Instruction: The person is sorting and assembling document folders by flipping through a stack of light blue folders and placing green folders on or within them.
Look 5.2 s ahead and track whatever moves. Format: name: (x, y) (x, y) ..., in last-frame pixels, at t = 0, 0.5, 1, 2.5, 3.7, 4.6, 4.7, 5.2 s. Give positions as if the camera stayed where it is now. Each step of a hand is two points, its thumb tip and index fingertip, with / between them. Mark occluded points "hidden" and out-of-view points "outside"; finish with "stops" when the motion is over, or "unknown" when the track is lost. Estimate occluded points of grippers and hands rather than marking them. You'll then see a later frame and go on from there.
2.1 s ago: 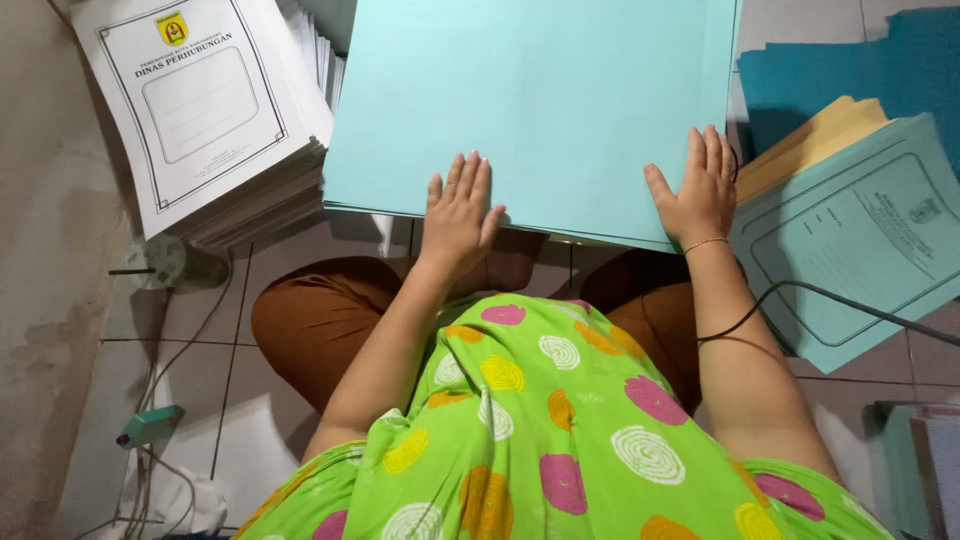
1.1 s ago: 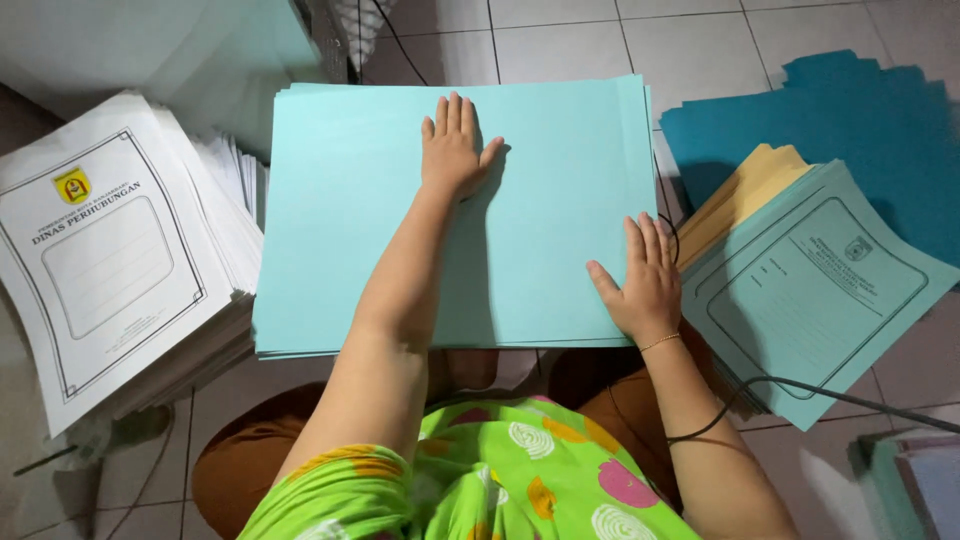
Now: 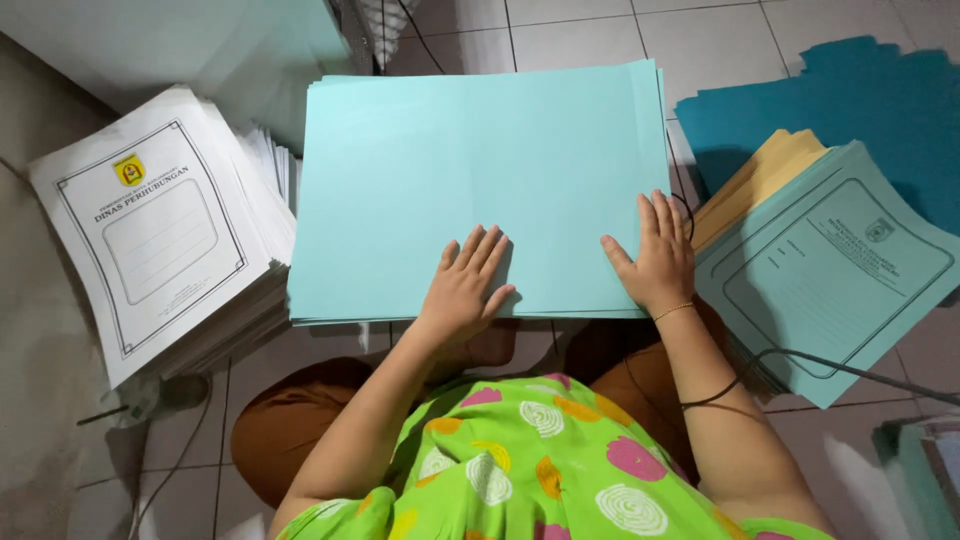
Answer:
light green printed folder: (828, 273) (828, 273) (828, 273) (861, 286) (556, 188) (465, 188) (463, 193) (464, 196)
left hand: (514, 289)/(505, 239) (461, 289)/(424, 249) (345, 301)/(283, 317) (766, 278)/(711, 272) (513, 307)/(473, 272) (431, 290)/(438, 320) (435, 291)/(440, 328) (439, 298)/(459, 325)
right hand: (602, 241)/(640, 200) (602, 240)/(639, 200) (599, 240)/(636, 200) (844, 405)/(854, 402) (641, 297)/(651, 255) (626, 274)/(659, 245) (633, 270)/(659, 242) (653, 262)/(656, 235)

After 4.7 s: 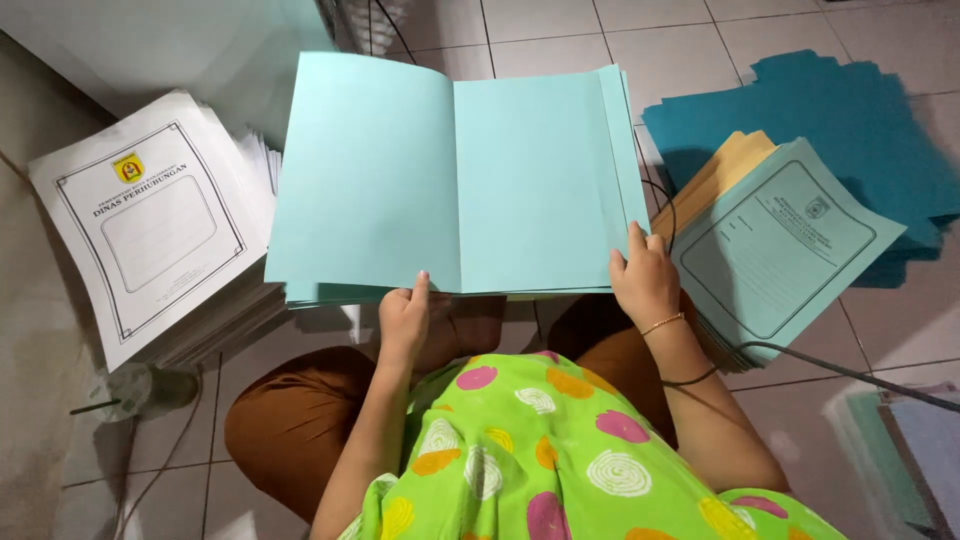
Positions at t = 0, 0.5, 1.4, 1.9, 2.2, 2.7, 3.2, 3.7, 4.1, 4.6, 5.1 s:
left hand: (431, 275)/(436, 313) (435, 280)/(454, 307) (505, 273)/(478, 229) (502, 230)/(467, 188) (503, 233)/(467, 191) (498, 228)/(464, 187) (502, 229)/(466, 188) (462, 218)/(442, 190) (446, 216)/(446, 196) (446, 226)/(448, 197) (457, 220)/(449, 198)
right hand: (613, 252)/(636, 227) (631, 245)/(633, 222) (651, 247)/(649, 212) (637, 249)/(628, 217) (565, 144)/(604, 119) (570, 202)/(618, 177) (550, 106)/(592, 80) (566, 222)/(607, 189) (491, 281)/(493, 238) (473, 298)/(477, 254) (557, 183)/(603, 153)

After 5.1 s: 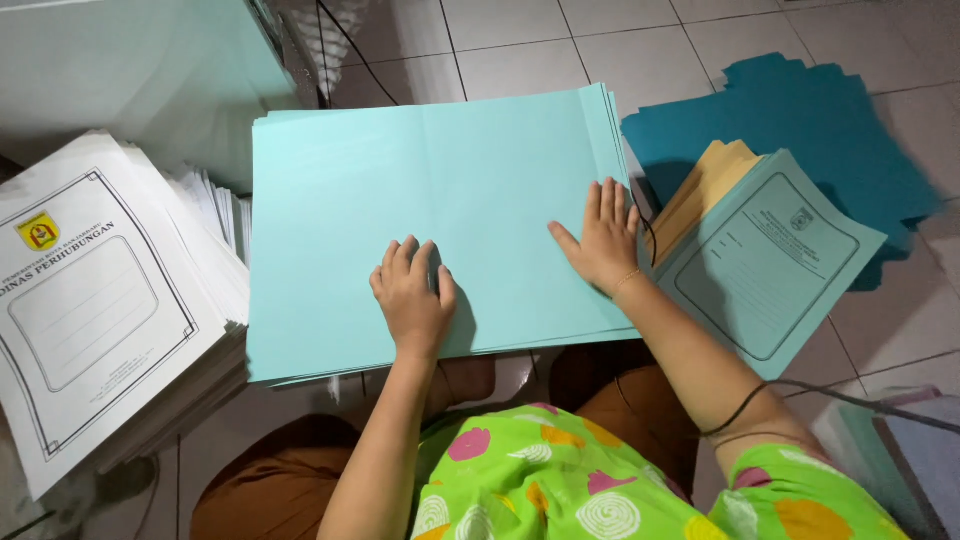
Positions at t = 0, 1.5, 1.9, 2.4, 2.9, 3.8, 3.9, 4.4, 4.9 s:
right hand: (549, 225)/(595, 188) (565, 270)/(602, 228) (467, 364)/(463, 317) (500, 329)/(522, 281) (582, 292)/(621, 251) (581, 265)/(621, 223) (566, 221)/(605, 181) (545, 171)/(575, 131) (467, 331)/(479, 280)

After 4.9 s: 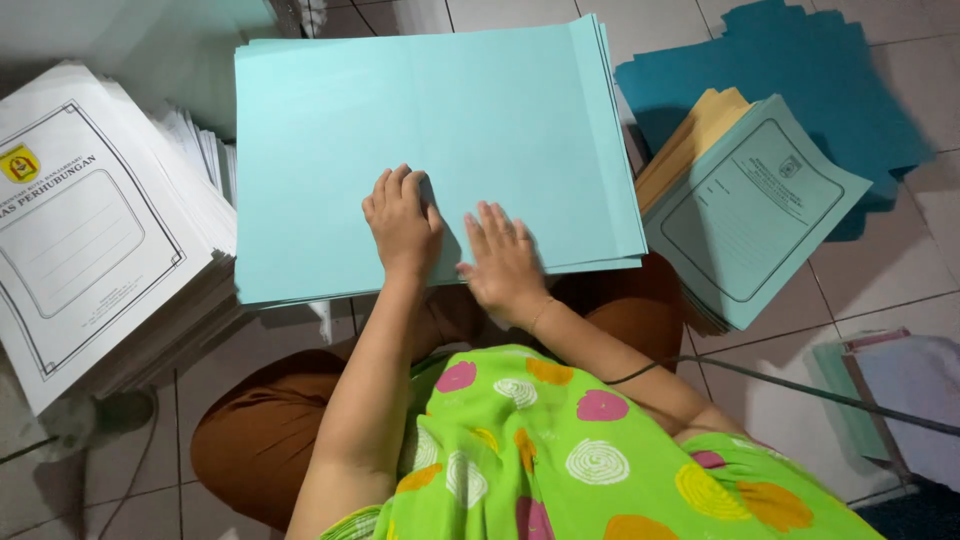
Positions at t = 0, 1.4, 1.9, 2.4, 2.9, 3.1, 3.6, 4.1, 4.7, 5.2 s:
left hand: (424, 206)/(420, 178) (477, 205)/(438, 161) (452, 86)/(411, 49) (469, 276)/(480, 223) (470, 109)/(435, 75) (483, 215)/(445, 172) (371, 250)/(319, 221) (338, 267)/(290, 243) (469, 178)/(449, 138) (480, 178)/(447, 136)
right hand: (454, 264)/(466, 215) (568, 168)/(598, 138) (565, 173)/(599, 136) stops

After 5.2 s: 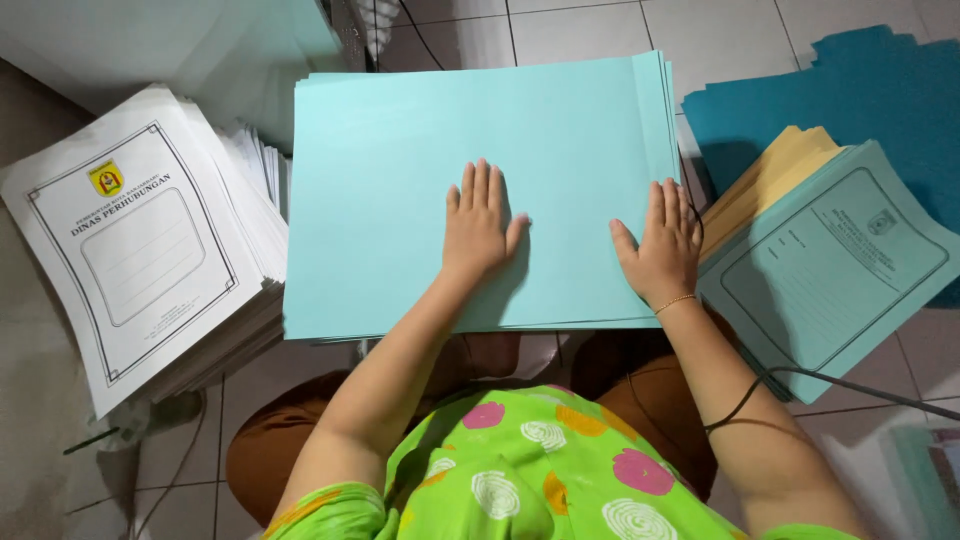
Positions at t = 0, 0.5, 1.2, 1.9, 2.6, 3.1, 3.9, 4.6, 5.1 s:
left hand: (524, 216)/(495, 171) (514, 129)/(478, 93) (381, 290)/(342, 253) (376, 301)/(332, 269) (512, 188)/(493, 137) (537, 270)/(494, 218) (540, 240)/(506, 190) (500, 298)/(456, 255) (417, 301)/(364, 269)

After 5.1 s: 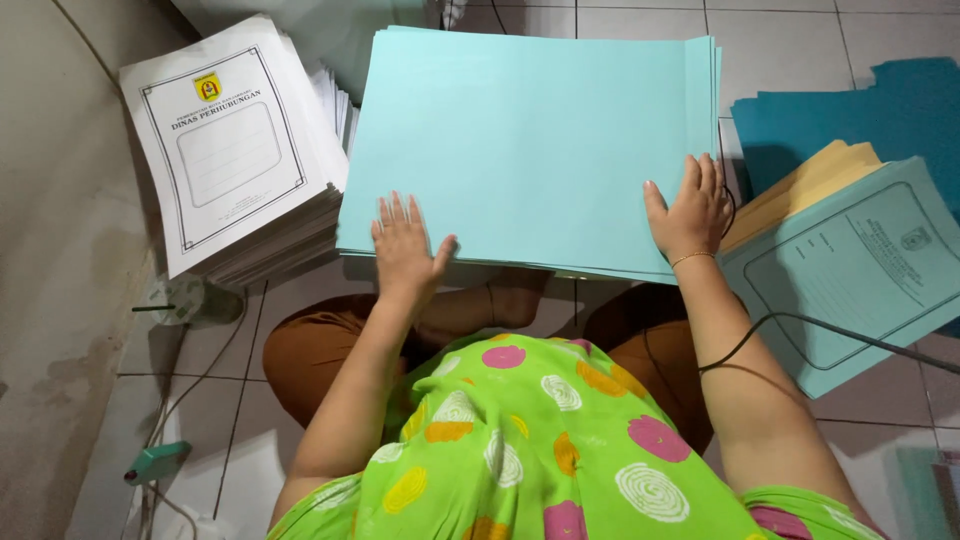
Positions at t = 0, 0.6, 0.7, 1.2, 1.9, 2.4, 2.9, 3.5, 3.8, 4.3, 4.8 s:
light green printed folder: (850, 274) (850, 274) (850, 274) (850, 274) (850, 274) (850, 274) (850, 274) (850, 274) (850, 274) (853, 286) (865, 302)
left hand: (455, 235)/(411, 200) (585, 101)/(547, 64) (584, 92)/(546, 58) (576, 206)/(543, 156) (536, 260)/(518, 208) (541, 249)/(501, 199) (425, 234)/(367, 206) (574, 254)/(538, 203) (740, 333)/(760, 281) (765, 300)/(722, 271) (697, 319)/(714, 302)
right hand: (647, 186)/(688, 162) (649, 189)/(691, 163) (650, 191)/(691, 165) (648, 188)/(689, 162) (650, 186)/(689, 162) (650, 187)/(688, 165) (648, 186)/(687, 163) (638, 202)/(643, 193) (790, 308)/(803, 303) (803, 387)/(821, 408) (855, 422)/(862, 424)

